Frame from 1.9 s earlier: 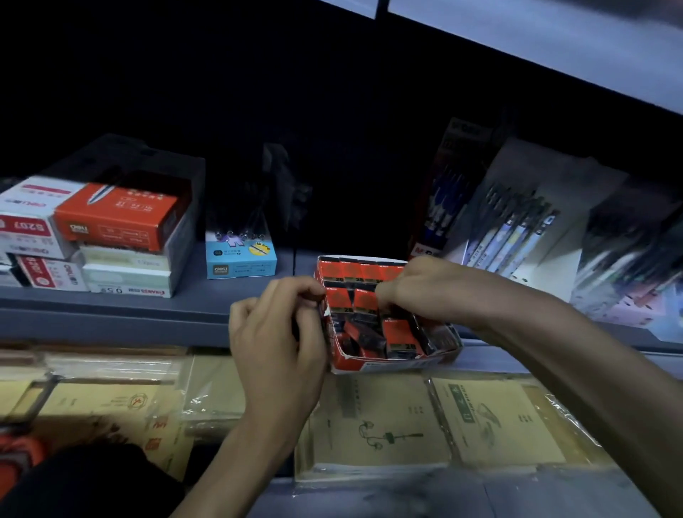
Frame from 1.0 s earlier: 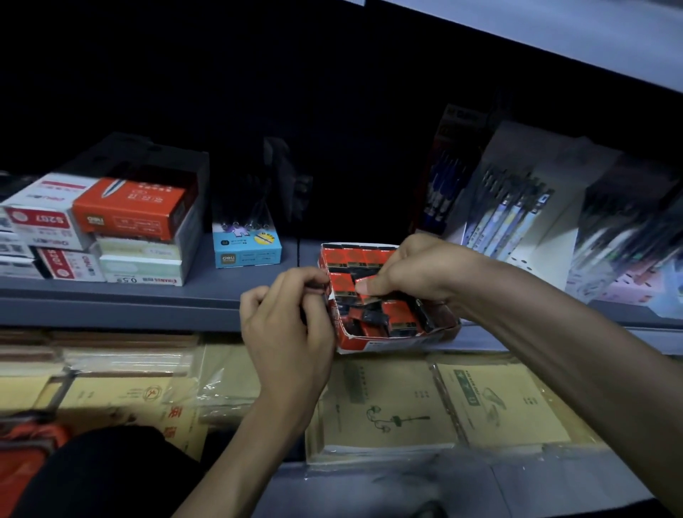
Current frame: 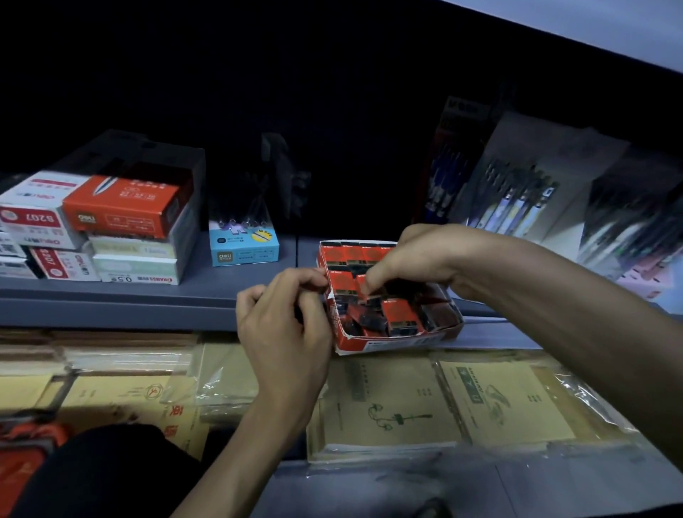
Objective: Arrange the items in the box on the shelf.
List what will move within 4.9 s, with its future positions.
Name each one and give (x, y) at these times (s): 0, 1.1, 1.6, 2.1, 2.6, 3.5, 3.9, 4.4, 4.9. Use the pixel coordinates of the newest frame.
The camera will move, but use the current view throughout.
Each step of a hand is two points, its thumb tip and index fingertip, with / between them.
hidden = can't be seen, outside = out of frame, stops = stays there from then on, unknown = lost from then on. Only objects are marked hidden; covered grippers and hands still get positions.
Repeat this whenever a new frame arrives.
red-sleeved black eraser: hidden hidden hidden (400, 285) (395, 288) (386, 289) stops
right hand: (356, 295)/(375, 279) (356, 287)/(375, 293) (356, 298)/(375, 297) (385, 261)/(399, 275) (385, 272)/(394, 260) (380, 278)/(385, 272) (372, 281)/(375, 274) (417, 268)/(412, 270) (437, 302)/(448, 288)

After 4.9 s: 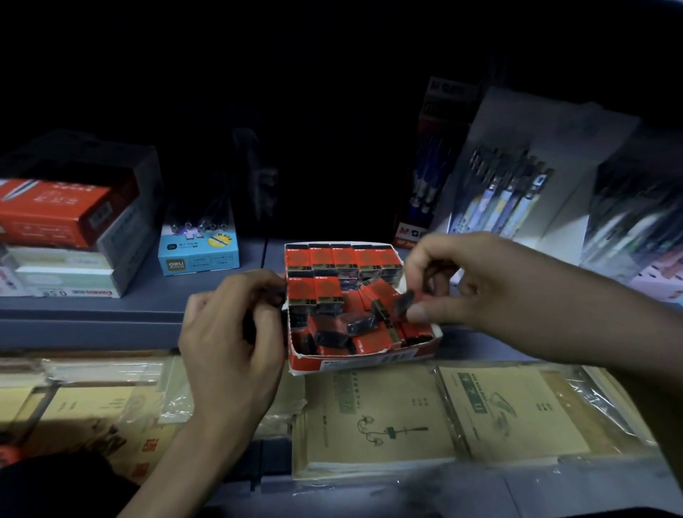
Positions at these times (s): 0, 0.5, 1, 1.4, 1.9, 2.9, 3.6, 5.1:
red-sleeved black eraser: (406, 307) (362, 279) (354, 293) (354, 295) (354, 295) hidden hidden hidden
red-sleeved black eraser: hidden (395, 307) (395, 307) (395, 307) (403, 298) (354, 293) stops
red-sleeved black eraser: hidden hidden hidden hidden (380, 294) (380, 294) (396, 262) (379, 299)
right hand: (406, 314)/(417, 298) (370, 272)/(366, 257) (348, 277)/(347, 273) (366, 276)/(365, 276) (405, 319)/(415, 291) (373, 263)/(378, 269) (407, 255)/(413, 262) (401, 336)/(406, 322)

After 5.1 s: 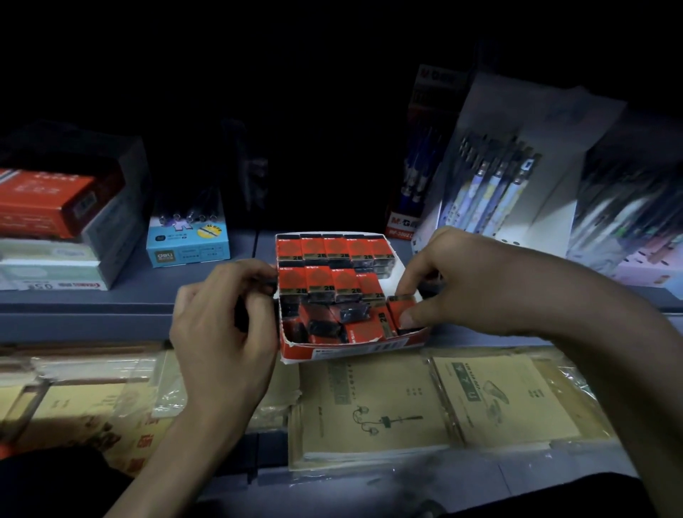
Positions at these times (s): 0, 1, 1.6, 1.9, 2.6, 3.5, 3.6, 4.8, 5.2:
red-sleeved black eraser: (403, 314) (380, 269) (370, 279) stops
red-sleeved black eraser: hidden (401, 313) (401, 313) (398, 311) (417, 272) (408, 300) (409, 300) hidden (394, 291)
red-sleeved black eraser: (352, 312) (352, 312) (352, 312) (352, 312) (352, 312) (352, 312) (352, 312) (355, 274) (386, 256)
right hand: (392, 323)/(397, 309) (377, 266)/(379, 251) (373, 270)/(373, 262) (394, 315)/(392, 296) (401, 260)/(402, 248) (414, 303)/(409, 286) (421, 296)/(406, 286) (369, 264)/(364, 261) (404, 240)/(395, 254)

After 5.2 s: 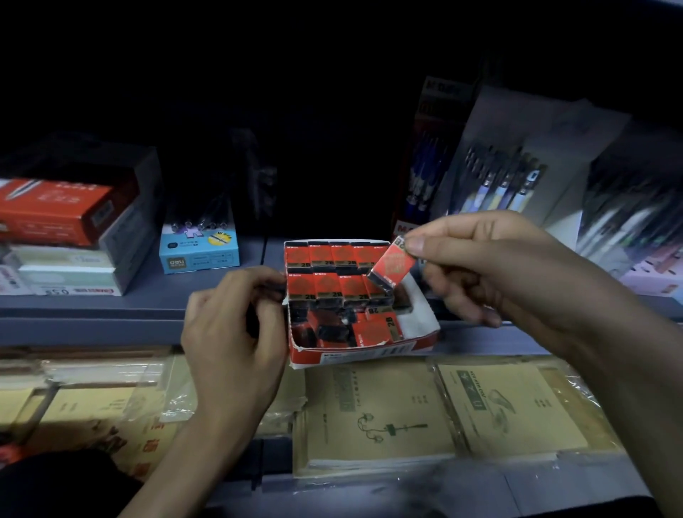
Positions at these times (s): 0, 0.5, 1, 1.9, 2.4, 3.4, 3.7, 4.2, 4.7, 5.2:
red-sleeved black eraser: (393, 264) (416, 272) (400, 289) hidden hidden hidden hidden hidden hidden hidden
red-sleeved black eraser: (371, 333) (371, 333) (371, 333) (372, 329) (395, 270) (393, 280) (393, 283) (401, 280) hidden hidden
red-sleeved black eraser: (329, 326) (329, 326) (329, 326) (329, 326) (329, 326) (329, 326) (329, 326) (329, 326) (314, 326) (318, 281)
left hand: (258, 297)/(282, 286) (259, 296)/(282, 286) (260, 294)/(284, 285) (258, 295)/(282, 284) (258, 296)/(281, 286) (256, 293)/(282, 286) (257, 293)/(281, 285) (256, 295)/(281, 287) (255, 299)/(279, 291) (303, 297)/(299, 257)
right hand: (412, 249)/(402, 263) (432, 253)/(409, 249) (393, 298)/(407, 290) (378, 310)/(379, 303) (393, 278)/(404, 265) (350, 309)/(351, 282) (366, 306)/(365, 281) (392, 305)/(388, 278) (306, 315)/(329, 317) (328, 303)/(330, 277)

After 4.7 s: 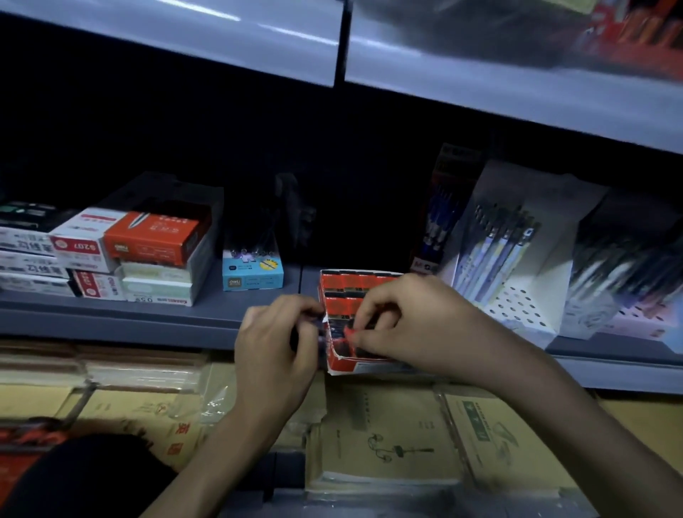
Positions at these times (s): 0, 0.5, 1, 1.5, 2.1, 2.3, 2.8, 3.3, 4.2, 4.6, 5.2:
red-sleeved black eraser: (350, 341) (357, 304) (326, 280) (293, 272) (308, 285) (308, 286) (309, 288) (312, 289) (325, 300) (344, 303) (347, 333)
red-sleeved black eraser: hidden hidden (366, 346) (369, 316) (365, 326) (377, 315) (373, 301) (348, 333) (342, 345) (349, 346) hidden
left hand: (301, 316)/(319, 311) (344, 317)/(342, 285) (326, 303)/(314, 276) (295, 284)/(278, 270) (308, 297)/(291, 279) (308, 298)/(291, 279) (308, 301)/(293, 281) (312, 301)/(296, 281) (325, 313)/(310, 290) (344, 321)/(326, 289) (338, 337)/(337, 309)
right hand: (345, 331)/(362, 334) (364, 323)/(368, 302) (371, 349)/(364, 343) (371, 324)/(381, 318) (374, 326)/(374, 314) (382, 306)/(384, 303) (379, 313)/(375, 298) (349, 332)/(353, 318) (341, 336)/(343, 340) (354, 298)/(355, 290) (347, 321)/(355, 317)

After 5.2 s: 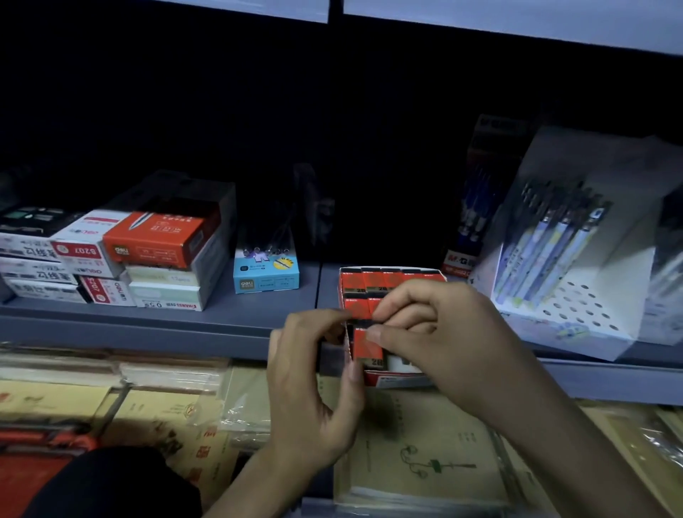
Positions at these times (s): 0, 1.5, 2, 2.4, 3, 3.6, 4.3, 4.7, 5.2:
red-sleeved black eraser: hidden (419, 315) (404, 324) (373, 314) (319, 300) (331, 316) (324, 314) stops
left hand: (355, 348)/(355, 314) (367, 360)/(354, 331) (354, 353)/(351, 319) (366, 326)/(368, 321) (305, 306)/(315, 322) (313, 313)/(325, 324) (304, 314)/(312, 332) stops
right hand: (368, 328)/(376, 323) (411, 312)/(429, 310) (419, 313)/(415, 305) (398, 322)/(395, 309) (435, 336)/(456, 374) (430, 344)/(461, 306) (401, 343)/(470, 310) (387, 347)/(463, 318) (374, 335)/(430, 304)

